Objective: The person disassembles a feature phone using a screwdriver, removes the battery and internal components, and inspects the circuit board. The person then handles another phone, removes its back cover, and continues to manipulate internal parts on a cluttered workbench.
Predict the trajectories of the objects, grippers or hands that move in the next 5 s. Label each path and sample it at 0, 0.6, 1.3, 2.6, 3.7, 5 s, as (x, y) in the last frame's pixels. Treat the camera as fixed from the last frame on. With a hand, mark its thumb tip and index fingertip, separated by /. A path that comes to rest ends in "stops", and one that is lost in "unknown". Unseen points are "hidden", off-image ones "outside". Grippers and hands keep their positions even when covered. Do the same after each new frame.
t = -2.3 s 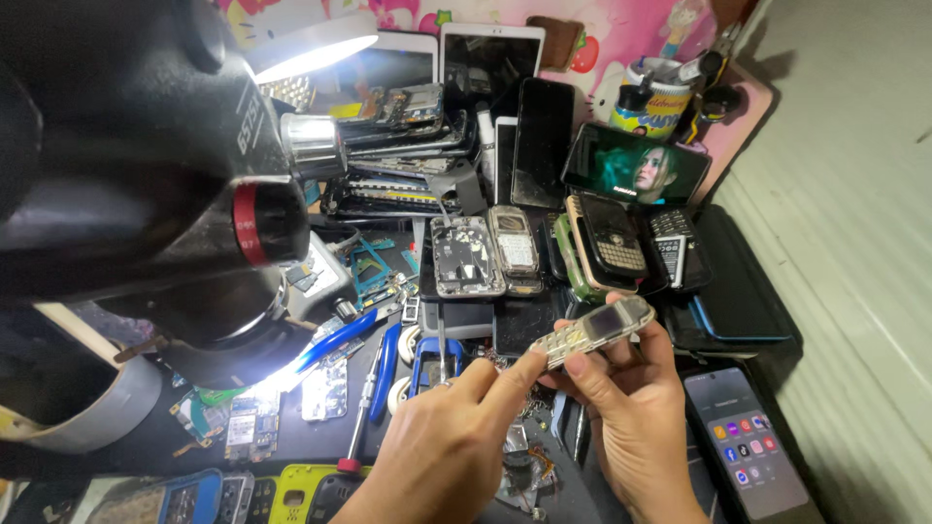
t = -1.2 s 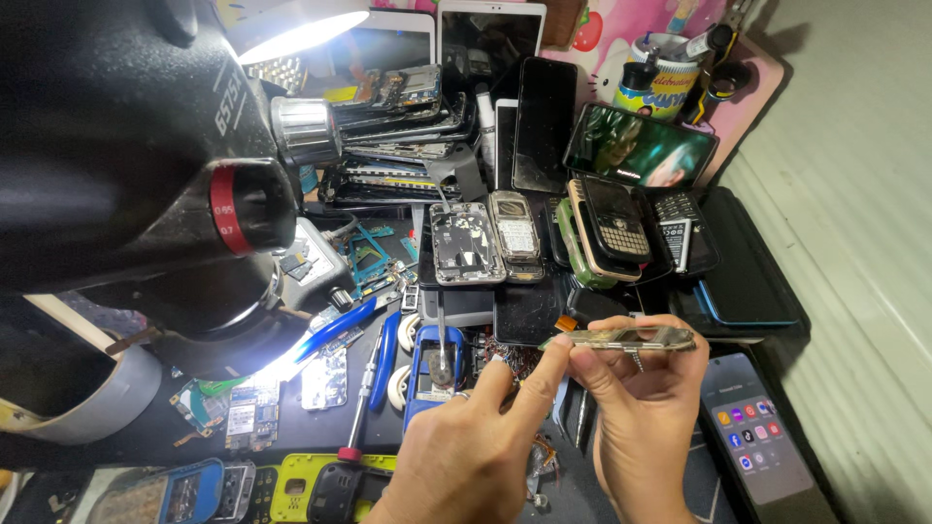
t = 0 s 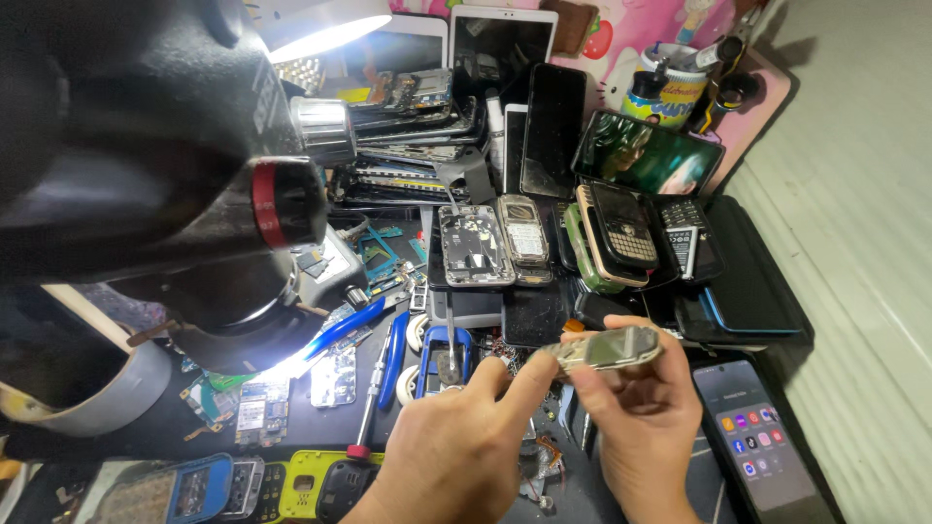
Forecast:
green circuit board with keypad contacts: (600, 352) (596, 346) (626, 328) (583, 345) (568, 359) (555, 363)
metal phone frame with keypad holes: (596, 349) (589, 344) (623, 322) (581, 341) (564, 355) (517, 338)
small phone LCD screen: (609, 346) (610, 338) (644, 309) hidden hidden (564, 338)
left hand: (507, 427)/(545, 345) (521, 406)/(543, 354) (511, 404)/(527, 335) (516, 417)/(557, 341) (528, 369)/(538, 328) (492, 357)/(473, 360)
right hand: (582, 367)/(617, 320) (560, 375)/(598, 298) (587, 353)/(623, 281) (532, 390)/(632, 290) (527, 393)/(591, 313) (560, 401)/(573, 278)

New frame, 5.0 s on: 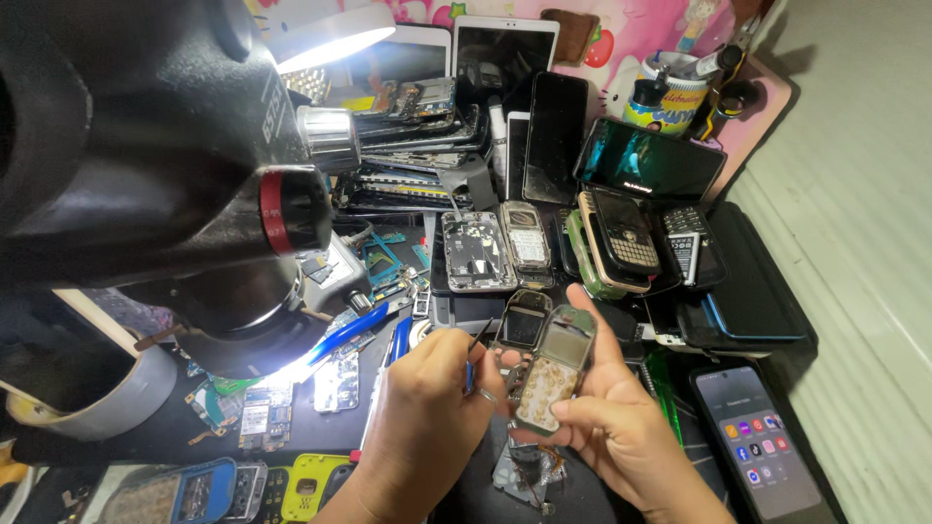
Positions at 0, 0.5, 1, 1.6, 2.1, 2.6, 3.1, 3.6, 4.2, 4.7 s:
green circuit board with keypad contacts: (555, 370) (673, 323) (672, 335) (603, 359) (592, 362) (591, 364) (589, 365) (584, 359) (582, 349) (582, 358)
metal phone frame with keypad holes: (517, 345) (493, 331) (523, 401) (197, 490) (220, 484) (222, 491) (213, 490) (212, 486) stops
small phone LCD screen: (564, 345) (686, 297) (673, 309) (600, 334) (588, 337) (583, 340) (580, 340) (578, 334) (578, 325) (574, 336)
small yellow and black screwdriver: (475, 342) (447, 328) (469, 379) hidden hidden hidden hidden hidden hidden hidden
left hand: (493, 364)/(473, 367) (463, 339)/(443, 351) (479, 400)/(459, 396) (107, 517)/(158, 447) (190, 509)/(187, 433) (213, 516)/(202, 441) outside/(200, 457) (276, 488)/(265, 436) (515, 365)/(533, 317) (485, 359)/(510, 316)
right hand: (560, 408)/(573, 285) (690, 317)/(671, 275) (676, 321)/(655, 301) (596, 350)/(581, 331) (586, 354)/(569, 335) (599, 343)/(572, 347) (605, 337)/(570, 346) (603, 346)/(567, 342) (631, 327)/(570, 337) (621, 331)/(566, 345)

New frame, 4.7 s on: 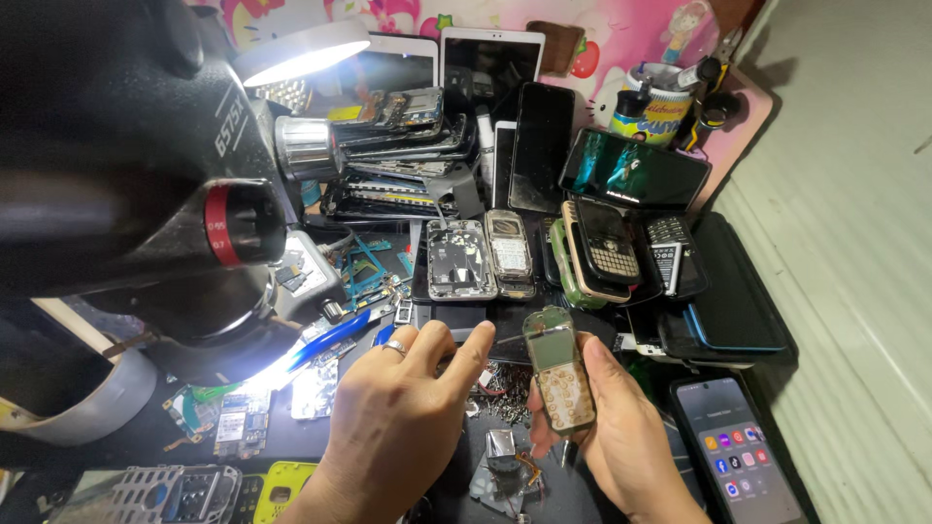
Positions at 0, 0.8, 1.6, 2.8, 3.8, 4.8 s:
green circuit board with keypad contacts: (559, 370) (547, 391) (546, 386) (522, 401) (547, 379) (545, 368)
small phone LCD screen: (552, 348) (536, 376) (536, 362) (469, 358) (201, 469) (203, 496)
small yellow and black screwdriver: hidden (458, 365) (486, 363) (443, 369) (162, 507) (365, 430)
left hand: (458, 372)/(483, 329) (448, 388)/(475, 366) (481, 377)/(481, 368) (471, 361)/(468, 349) (220, 475)/(218, 429) outside/(215, 505)
right hand: (598, 342)/(544, 356) (568, 359)/(531, 374) (582, 349)/(530, 361) (530, 379)/(508, 392) (575, 353)/(530, 366) (581, 346)/(529, 340)

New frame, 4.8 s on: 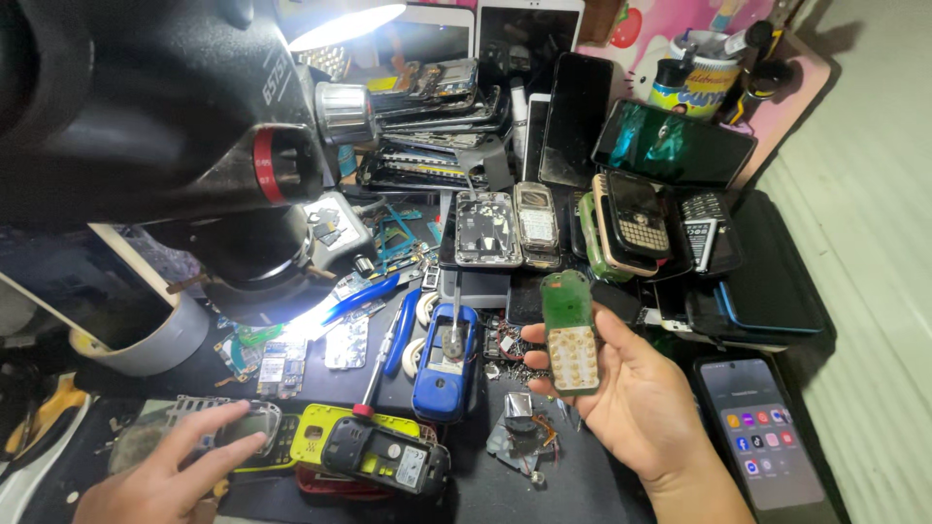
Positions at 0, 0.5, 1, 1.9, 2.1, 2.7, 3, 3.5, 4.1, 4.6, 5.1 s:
green circuit board with keypad contacts: (569, 332) (604, 321) (606, 322) (607, 321) (614, 316) (630, 315) (654, 317) (642, 316) (658, 314) (647, 315) (620, 330)
small yellow and black screwdriver: (392, 371) (477, 346) (532, 336) (552, 345) (554, 370) (559, 379) (563, 391) (559, 390) (594, 391) (576, 382) (557, 373)
left hand: (207, 489)/(257, 440) (459, 381)/(473, 318) (528, 355)/(534, 328) (514, 371)/(541, 339) (523, 391)/(551, 360) (551, 407)/(558, 365) (562, 416)/(574, 365) (557, 426)/(578, 377) (591, 423)/(590, 379) (560, 425)/(577, 371) (535, 393)/(519, 382)
right hand: (607, 311)/(555, 304) (645, 296)/(584, 273) (648, 299)/(585, 277) (648, 301)/(593, 278) (655, 299)/(606, 279) (668, 301)/(621, 285) (695, 307)/(653, 271) (685, 305)/(642, 262) (703, 312)/(661, 264) (688, 312)/(652, 263) (647, 310)/(635, 289)

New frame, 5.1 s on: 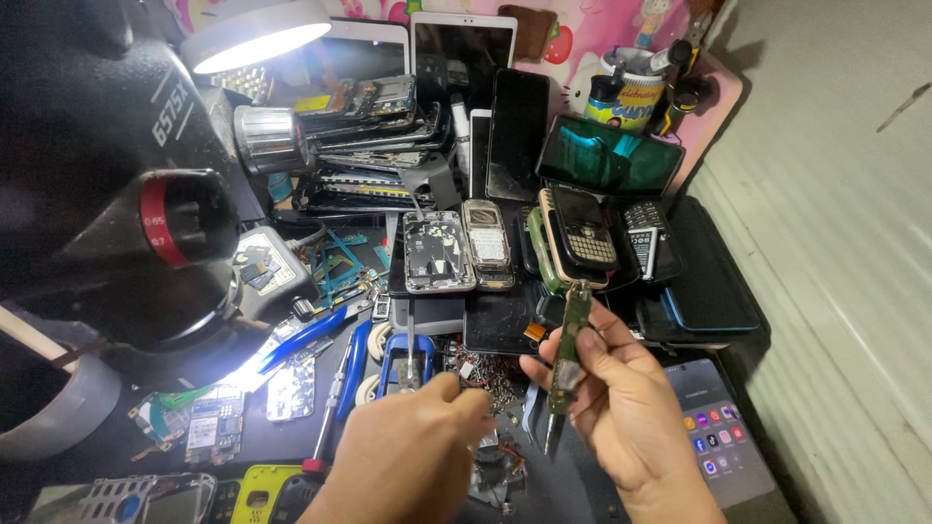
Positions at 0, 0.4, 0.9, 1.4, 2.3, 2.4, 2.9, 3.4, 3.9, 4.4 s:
green circuit board with keypad contacts: (569, 349) (561, 348) (542, 347) (527, 340) (519, 364) (517, 368) (517, 367) (520, 386) (544, 371) (564, 366)
small yellow and black screwdriver: (511, 403) (494, 398) (469, 383) (460, 379) (446, 381) (446, 381) (452, 382) (433, 372) (492, 385) (553, 399)
left hand: (490, 426)/(473, 415) (509, 411)/(493, 401) (498, 399)/(488, 416) (487, 391)/(469, 408) (466, 382)/(464, 324) (467, 377)/(465, 325) (461, 384)/(471, 331) (476, 383)/(473, 352) (479, 385)/(488, 327) (518, 444)/(549, 399)
right hand: (593, 328)/(580, 307) (587, 333)/(574, 304) (596, 334)/(568, 302) (578, 336)/(569, 313) (538, 362)/(544, 340) (545, 348)/(540, 346) (542, 355)/(523, 342) (547, 365)/(519, 347) (573, 339)/(531, 320) (604, 324)/(553, 295)

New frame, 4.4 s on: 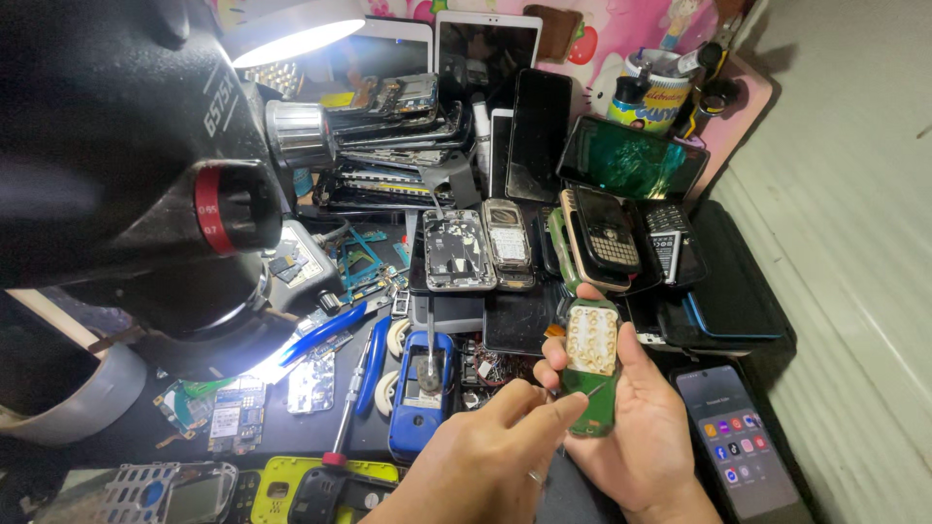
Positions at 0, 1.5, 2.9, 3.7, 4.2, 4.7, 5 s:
green circuit board with keypad contacts: (590, 367) (604, 378) (611, 366) (606, 372) (619, 363) (628, 364) (627, 357)
small yellow and black screwdriver: (580, 399) hidden (576, 378) (574, 381) (476, 331) (395, 359) (436, 353)
left hand: (543, 443)/(576, 399) (583, 474)/(595, 412) (539, 433)/(563, 384) (529, 448)/(561, 388) (470, 367)/(472, 332) (415, 367)/(404, 342) (424, 373)/(429, 348)
right hand: (633, 326)/(580, 295) (657, 350)/(613, 310) (670, 337)/(613, 331) (655, 332)/(615, 323) (670, 323)/(616, 318) (676, 321)/(617, 317) (673, 314)/(618, 317)

